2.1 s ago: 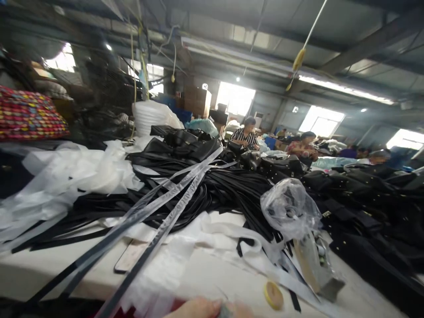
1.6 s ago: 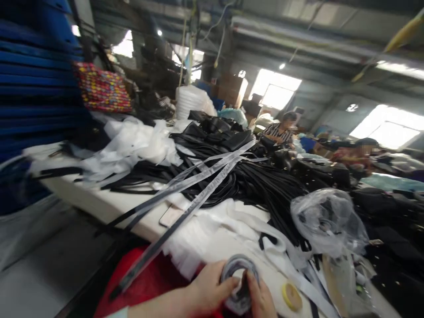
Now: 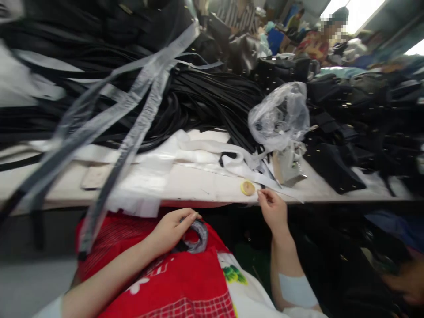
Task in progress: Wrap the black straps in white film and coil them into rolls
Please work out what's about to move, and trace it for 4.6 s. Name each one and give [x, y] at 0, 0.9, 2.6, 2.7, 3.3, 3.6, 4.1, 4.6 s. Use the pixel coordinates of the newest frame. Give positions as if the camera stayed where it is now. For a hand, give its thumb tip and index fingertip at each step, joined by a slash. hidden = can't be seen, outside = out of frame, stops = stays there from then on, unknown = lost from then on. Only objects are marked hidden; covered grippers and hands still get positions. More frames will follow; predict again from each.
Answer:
black strap in white film: [195, 237] [189, 240] [195, 230] [191, 235] [191, 238] [186, 238] [187, 236] [194, 243]
white and brown paper strip: hidden hidden hidden [267, 166] [217, 253] [200, 246] [189, 224] [201, 220]
left hand: [199, 215]/[202, 222] [193, 220]/[195, 224] [194, 214]/[198, 216] [193, 211]/[198, 216] [195, 214]/[201, 218] [191, 212]/[195, 221] [190, 211]/[197, 215] [197, 230]/[204, 230]
right hand: [261, 194]/[260, 195] [204, 270]/[201, 259] [282, 161]/[280, 162] [273, 175]/[269, 176] [220, 247]/[222, 255] [192, 230]/[198, 233] [191, 232]/[190, 230] [199, 206]/[198, 214]

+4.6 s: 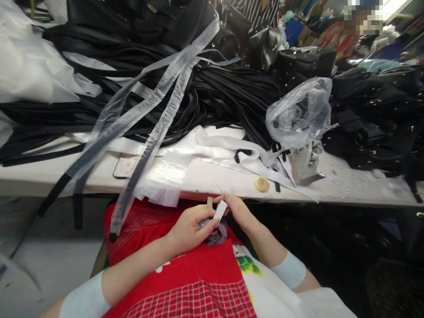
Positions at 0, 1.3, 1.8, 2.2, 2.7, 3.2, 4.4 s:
black strap in white film: [213, 231] [216, 213] [225, 206] [231, 200] [239, 194] [224, 190] [208, 182]
white and brown paper strip: [219, 211] [224, 204] [229, 200] [233, 198] [237, 195] [225, 191] [201, 173]
left hand: [217, 219]/[222, 220] [225, 201]/[224, 201] unknown
right hand: [218, 198]/[215, 206] [229, 221]/[220, 198] [331, 167]/[324, 170] [324, 181]/[320, 186] [257, 191]/[252, 194] [230, 197]/[230, 204] [214, 200]/[225, 182]

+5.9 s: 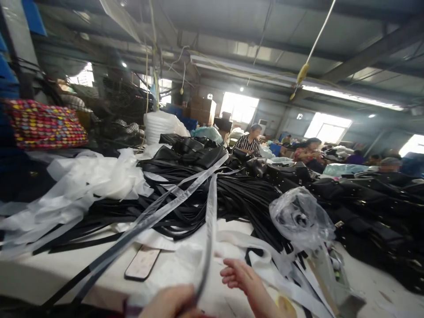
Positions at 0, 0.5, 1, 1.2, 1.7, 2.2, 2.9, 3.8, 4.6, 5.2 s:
black strap in white film: hidden hidden outside outside outside [239, 293] outside [249, 296] [235, 249] [254, 305]

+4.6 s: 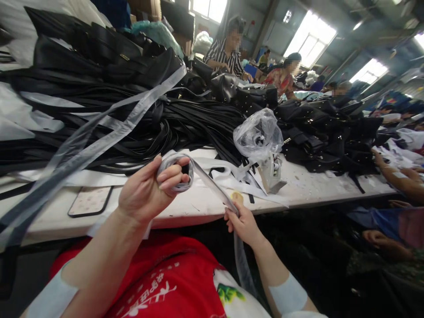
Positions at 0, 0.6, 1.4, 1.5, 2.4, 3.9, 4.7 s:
black strap in white film: [189, 172] [207, 207] [193, 193] [193, 199] [201, 240] [196, 247] [189, 254]
white and brown paper strip: hidden hidden hidden hidden hidden [261, 174] [201, 199]
white and brown paper strip: hidden hidden hidden hidden hidden [261, 174] [201, 199]
left hand: [164, 159]/[181, 155] [207, 201]/[200, 222] [200, 195]/[199, 194] [202, 209]/[197, 207] [203, 215]/[210, 213] [203, 229]/[205, 235] [198, 232]/[203, 237]
right hand: [222, 213]/[220, 211] [229, 205]/[226, 213] [200, 223]/[196, 239] [208, 210]/[203, 225] [203, 235]/[202, 232] [264, 181]/[260, 183] [208, 203]/[209, 203]

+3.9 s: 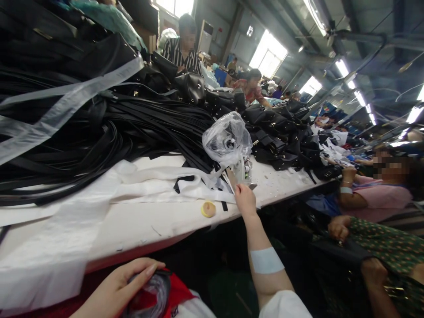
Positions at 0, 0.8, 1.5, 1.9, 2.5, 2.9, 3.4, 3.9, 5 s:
black strap in white film: [149, 296] [139, 309] [137, 308] [140, 304] [136, 310] [136, 312] [135, 309] [135, 311] [132, 314]
white and brown paper strip: [232, 180] [164, 219] [163, 217] [168, 219] [163, 218] [164, 218] [165, 218] [164, 218] [168, 211]
white and brown paper strip: [232, 180] [164, 219] [163, 217] [168, 219] [163, 218] [164, 218] [165, 218] [164, 218] [168, 211]
left hand: [160, 267]/[166, 270] [153, 271]/[162, 274] [152, 270]/[162, 274] [153, 268]/[162, 270] [150, 271]/[159, 273] [150, 273]/[159, 274] [150, 272]/[160, 272] [150, 272]/[159, 274] [146, 275]/[157, 276]
right hand: [235, 187]/[232, 189] [173, 223]/[175, 222] [173, 222]/[175, 221] [186, 217]/[200, 205] [174, 224]/[173, 221] [176, 222]/[176, 223] [176, 223]/[176, 224] [175, 223]/[176, 224] [178, 220]/[180, 222]

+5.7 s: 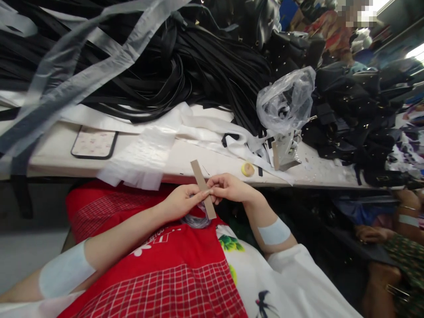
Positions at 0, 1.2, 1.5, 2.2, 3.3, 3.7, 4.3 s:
black strap in white film: [197, 215] [194, 212] [194, 212] [196, 216] [186, 211] [185, 213] [193, 219]
white and brown paper strip: [203, 190] [200, 187] [200, 188] [211, 195] [212, 212] [195, 210] [201, 196]
white and brown paper strip: [203, 188] [199, 185] [199, 185] [201, 187] [182, 148] stops
left hand: [210, 193]/[211, 202] [205, 186]/[203, 200] [205, 186]/[203, 200] [211, 195]/[210, 200] [192, 187]/[194, 193] [194, 189]/[197, 195] [201, 201]/[204, 211]
right hand: [207, 192]/[208, 192] [210, 207]/[205, 199] [209, 208]/[205, 199] [210, 188]/[210, 195] [217, 216]/[217, 217] [203, 217]/[198, 218] [198, 188]/[199, 200]

